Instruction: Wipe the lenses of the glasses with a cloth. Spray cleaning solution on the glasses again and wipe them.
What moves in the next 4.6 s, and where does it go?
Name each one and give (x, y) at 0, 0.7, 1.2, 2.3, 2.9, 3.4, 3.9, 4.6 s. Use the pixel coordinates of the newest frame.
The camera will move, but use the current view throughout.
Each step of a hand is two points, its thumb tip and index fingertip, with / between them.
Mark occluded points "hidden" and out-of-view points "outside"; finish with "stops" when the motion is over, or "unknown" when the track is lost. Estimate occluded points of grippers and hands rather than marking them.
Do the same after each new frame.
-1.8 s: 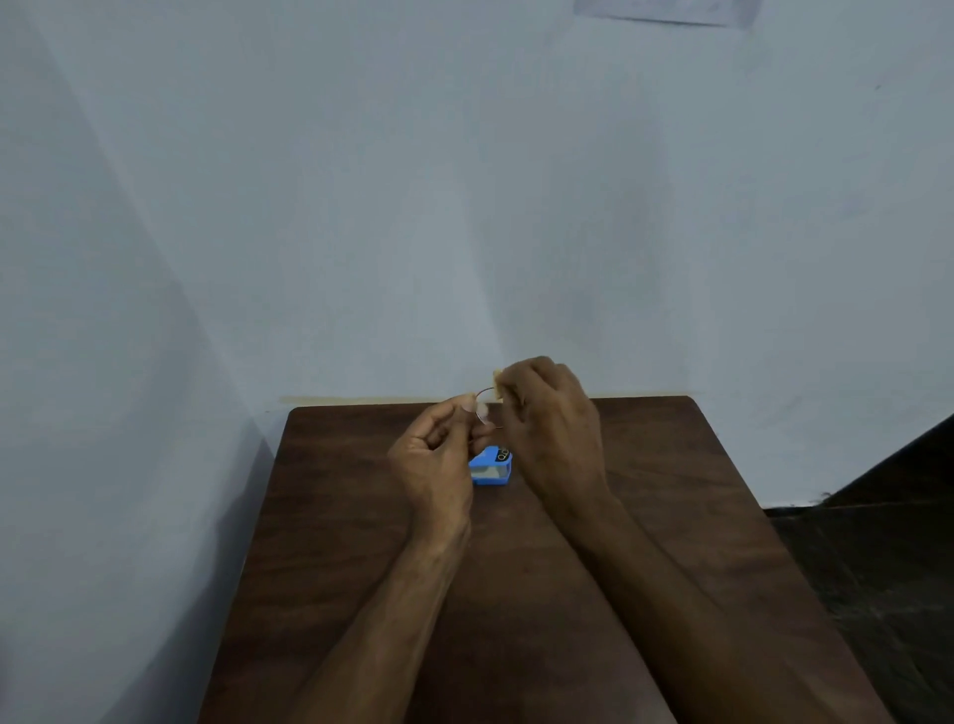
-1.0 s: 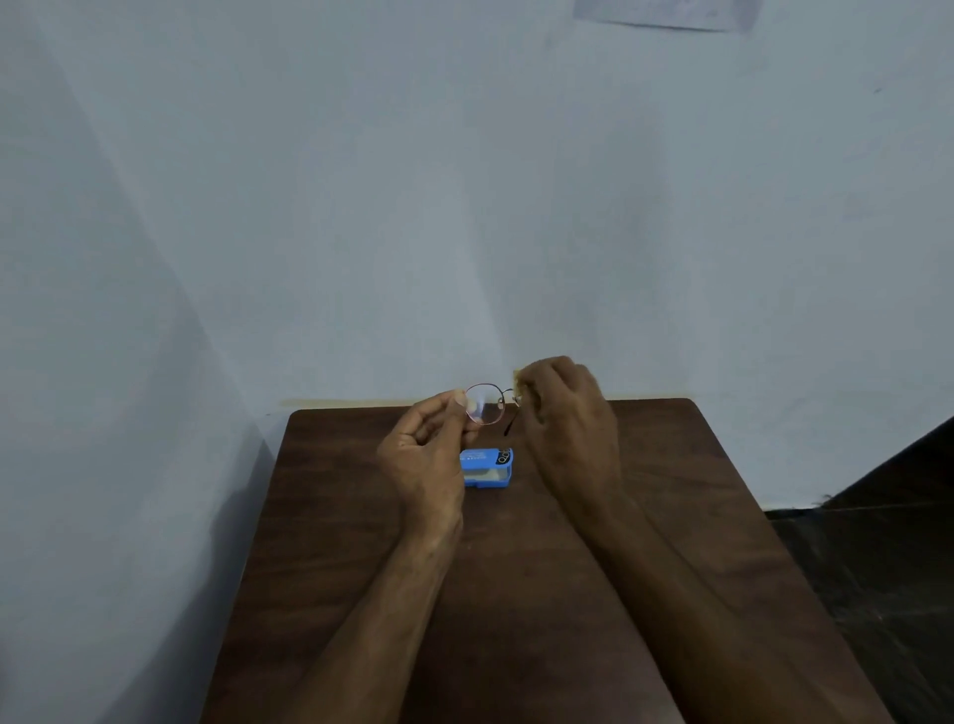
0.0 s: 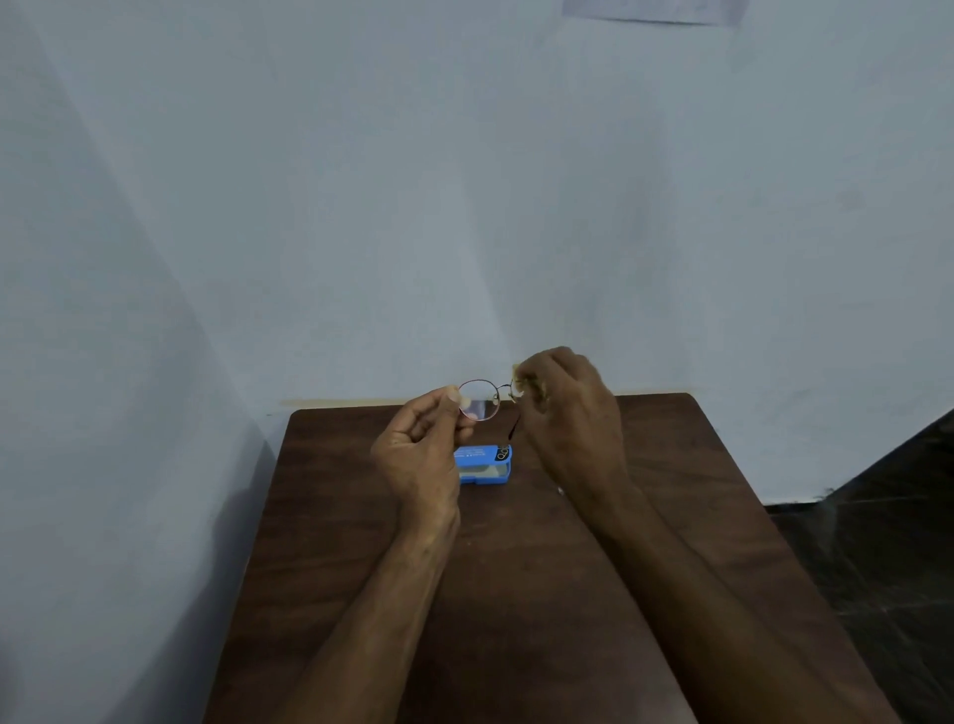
round wire-frame glasses: (504, 393) (507, 387) (511, 412) (523, 425) (524, 441) (526, 434) (534, 428) (529, 445)
small yellow cloth: (520, 381) (504, 432) (570, 590) (582, 611) stops
clear spray bottle with black nozzle: hidden hidden (576, 475) (576, 475) (576, 475) (576, 475) (581, 474) (553, 462)
left hand: (449, 400)/(447, 391) (454, 401)/(452, 392) (458, 422)/(459, 416) (469, 436)/(456, 412) (481, 449)/(474, 441) (485, 445)/(476, 437) (494, 436)/(483, 429) (492, 447)/(482, 438)
right hand: (532, 390)/(527, 380) (514, 443)/(509, 431) (574, 594)/(576, 596) (573, 409)/(571, 409) (573, 441)/(570, 431) (583, 484)/(590, 451) (583, 466)/(582, 450) (535, 477)/(540, 411)

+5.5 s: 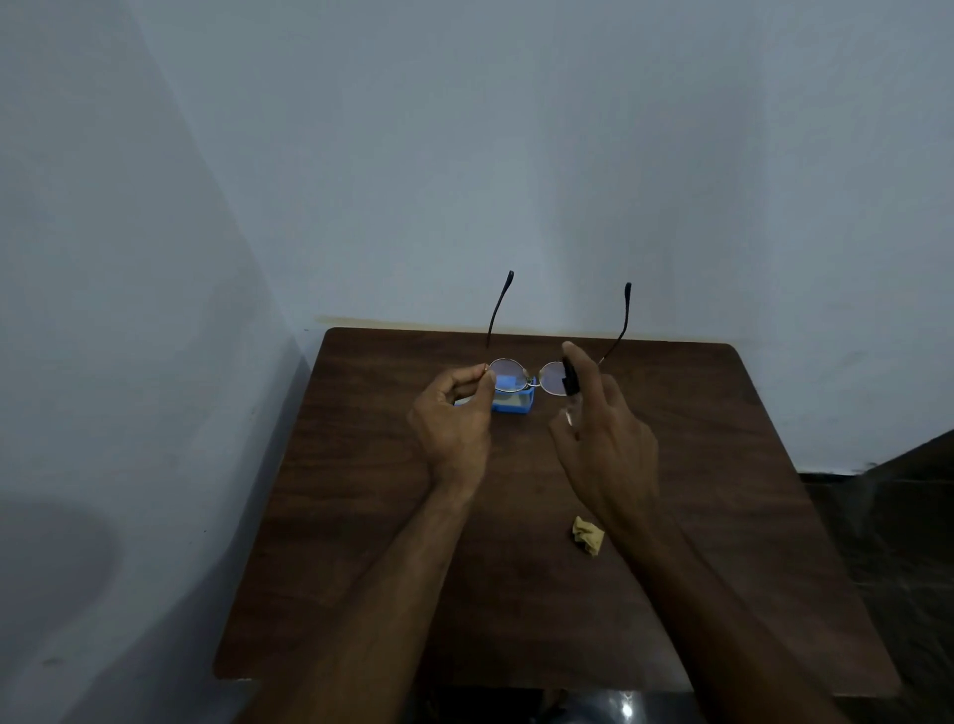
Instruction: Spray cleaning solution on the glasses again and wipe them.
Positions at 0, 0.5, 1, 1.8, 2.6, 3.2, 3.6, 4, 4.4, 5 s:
round wire-frame glasses: (534, 379) (535, 383) (537, 381) (540, 393) (540, 399) (569, 380) (558, 378) stops
small yellow cloth: (587, 536) (587, 536) (587, 536) (587, 536) (570, 533) (539, 376) (526, 380) (519, 376) (521, 368) (520, 392)
clear spray bottle with black nozzle: (574, 397) (589, 414) (605, 413) (654, 482) (649, 469) stops
left hand: (488, 375)/(481, 365) (489, 378)/(481, 367) (492, 376)/(484, 367) (497, 393)/(491, 386) (497, 399)/(491, 392) (519, 392)/(511, 379) (509, 392)/(500, 379) (505, 380)/(496, 366) stops
right hand: (560, 416)/(576, 344) (578, 431)/(586, 370) (587, 427)/(615, 364) (631, 485)/(648, 476) (574, 540)/(569, 531) (546, 384)/(546, 380) (529, 381)/(531, 387) (521, 383)/(522, 384) (522, 377)/(524, 365) (518, 389)/(518, 384)

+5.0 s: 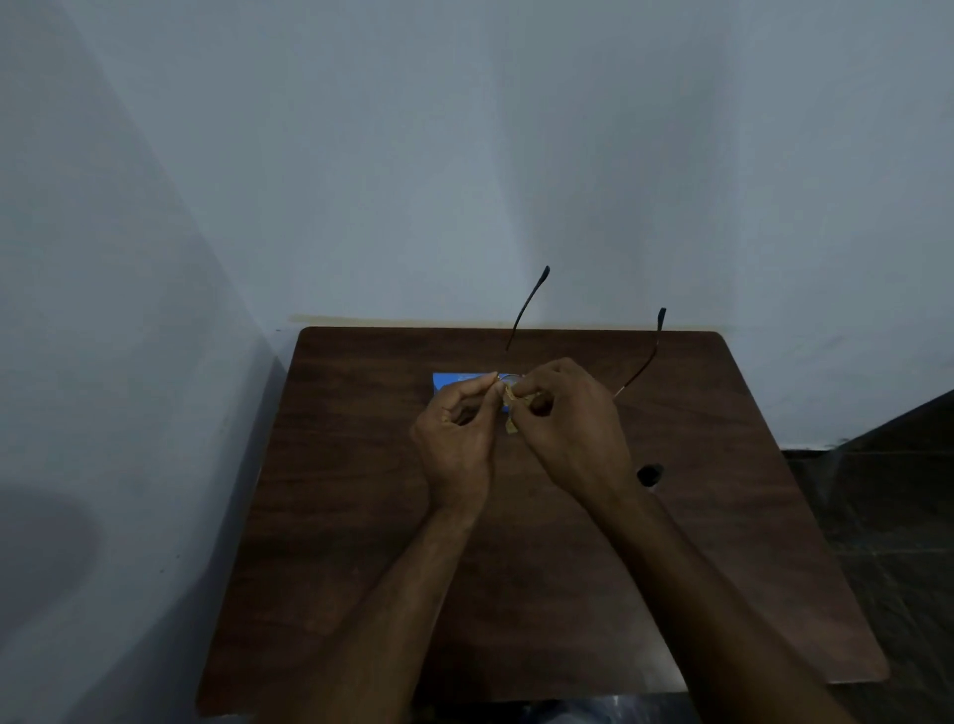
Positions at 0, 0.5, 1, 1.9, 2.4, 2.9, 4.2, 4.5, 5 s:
round wire-frame glasses: (555, 385) (557, 379) (557, 363) (545, 351) (543, 344) (531, 337) (508, 331) stops
small yellow cloth: (514, 403) (517, 388) (516, 363) (503, 344) (498, 332) (490, 333) (530, 322) (527, 324) (535, 328)
left hand: (496, 390)/(488, 376) (501, 384)/(491, 368) (501, 370)/(492, 354) (487, 348)/(474, 332) (490, 345)/(478, 326) (471, 335)/(460, 318) (453, 321)/(431, 304) stops
right hand: (513, 401)/(513, 395) (521, 387)/(513, 386) (525, 369)/(521, 364) (515, 359)/(520, 354) (512, 344)/(516, 339) (503, 343)/(509, 337) (543, 356)/(537, 333) (533, 356)/(531, 340) (547, 331)/(550, 330)

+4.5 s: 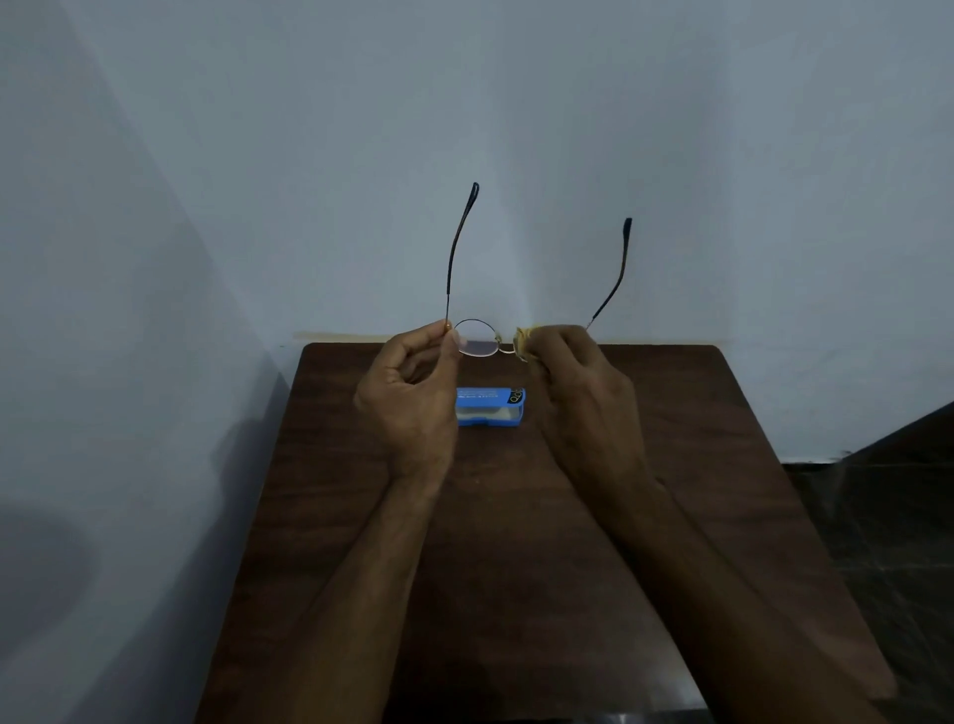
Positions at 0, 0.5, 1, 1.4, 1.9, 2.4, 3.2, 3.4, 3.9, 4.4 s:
round wire-frame glasses: (507, 346) (509, 350) (505, 352) (502, 352) (490, 339) (480, 304) (480, 310) (471, 315) (481, 336) (472, 333)
small yellow cloth: (525, 340) (533, 344) (518, 345) (514, 343) (512, 330) (510, 292) (508, 303) (505, 306) (501, 313) (501, 324)
left hand: (453, 337)/(433, 321) (455, 342)/(432, 328) (453, 344)/(430, 328) (451, 341)/(430, 324) (436, 337)/(416, 323) (432, 319)/(405, 302) (482, 331)/(484, 325) (473, 333)/(471, 325) (481, 351)/(478, 340) (470, 348)/(470, 339)
right hand: (531, 371)/(530, 356) (545, 347)/(548, 345) (531, 363)/(530, 355) (528, 361)/(527, 354) (521, 370)/(518, 344) (527, 308)/(519, 304) (520, 326)/(521, 321) (516, 332)/(517, 314) (511, 324)/(518, 317) (515, 338)/(523, 334)

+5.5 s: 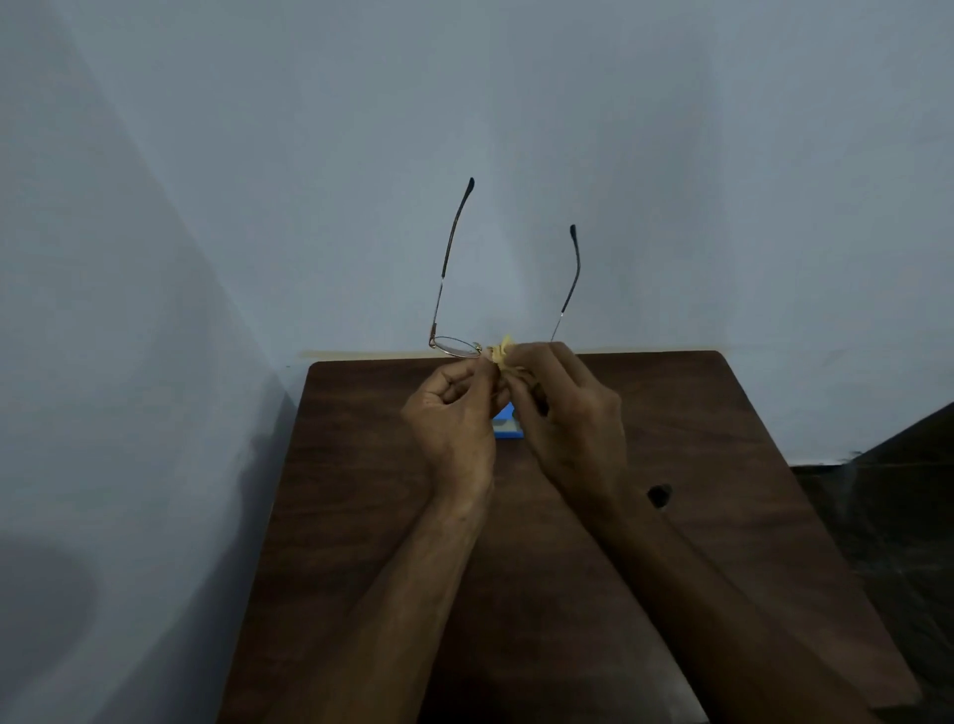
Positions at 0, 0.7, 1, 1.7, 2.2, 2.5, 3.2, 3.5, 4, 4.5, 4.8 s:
round wire-frame glasses: (486, 352) (483, 349) (478, 349) (492, 368) (512, 377) (503, 384) (524, 402) (533, 409) (544, 428) (545, 427) (552, 445)
small yellow cloth: (504, 355) (502, 349) (514, 352) (532, 357) (537, 371) (536, 393) (535, 384) (542, 381) (544, 381) (551, 395) (547, 394)
left hand: (487, 364)/(488, 359) (481, 359)/(484, 353) (476, 359)/(477, 358) (486, 375)/(493, 380) (506, 382)/(512, 386) (493, 392)/(499, 391) (515, 405)/(518, 408) (527, 412)/(526, 417) (533, 430)/(537, 437) (536, 419)/(535, 429) (548, 432)/(540, 439)
right hand: (514, 378)/(517, 366) (516, 372)/(516, 358) (532, 367)/(531, 358) (551, 370)/(551, 357) (542, 367)/(547, 363) (534, 396)/(539, 380) (534, 385)/(538, 382) (536, 384)/(545, 382) (538, 389)/(543, 382) (545, 396)/(552, 385) (549, 395)/(550, 384)

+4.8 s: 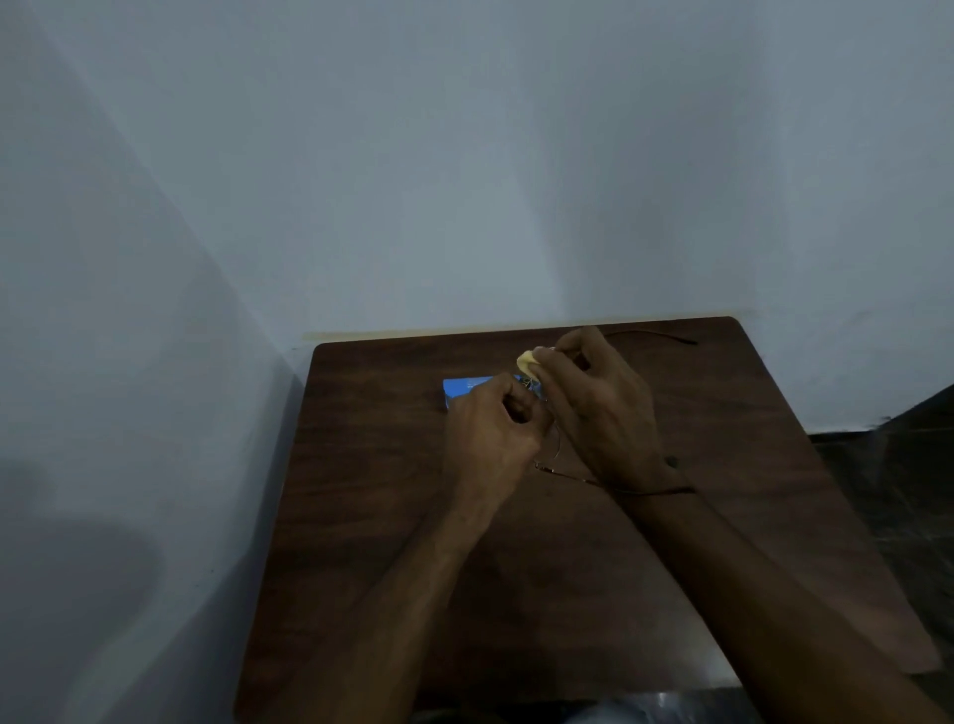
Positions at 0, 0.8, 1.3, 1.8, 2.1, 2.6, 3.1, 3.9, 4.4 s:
round wire-frame glasses: (546, 418) (537, 419) (535, 425) (495, 412) (495, 421) (511, 404) (477, 346) (420, 274) (406, 275)
small yellow cloth: (529, 366) (538, 391) (541, 395) (557, 477) (564, 523) stops
clear spray bottle with black nozzle: (671, 464) (671, 464) (671, 464) (671, 464) (671, 464) (671, 464) (632, 413) (566, 302) (536, 302)
left hand: (542, 405)/(534, 413) (527, 416)/(529, 419) (525, 420)/(527, 426) (490, 418)/(492, 418) (496, 429)/(498, 427) (518, 412)/(518, 407) (479, 359)/(481, 353) (422, 291)/(427, 284) (408, 289)/(413, 282)
right hand: (540, 367)/(541, 356) (551, 390)/(548, 377) (545, 383)/(551, 380) (563, 471)/(565, 477) (571, 527)/(569, 517) (635, 500)/(666, 477) (625, 411)/(612, 384) (531, 311)/(556, 231) (514, 307)/(538, 240)

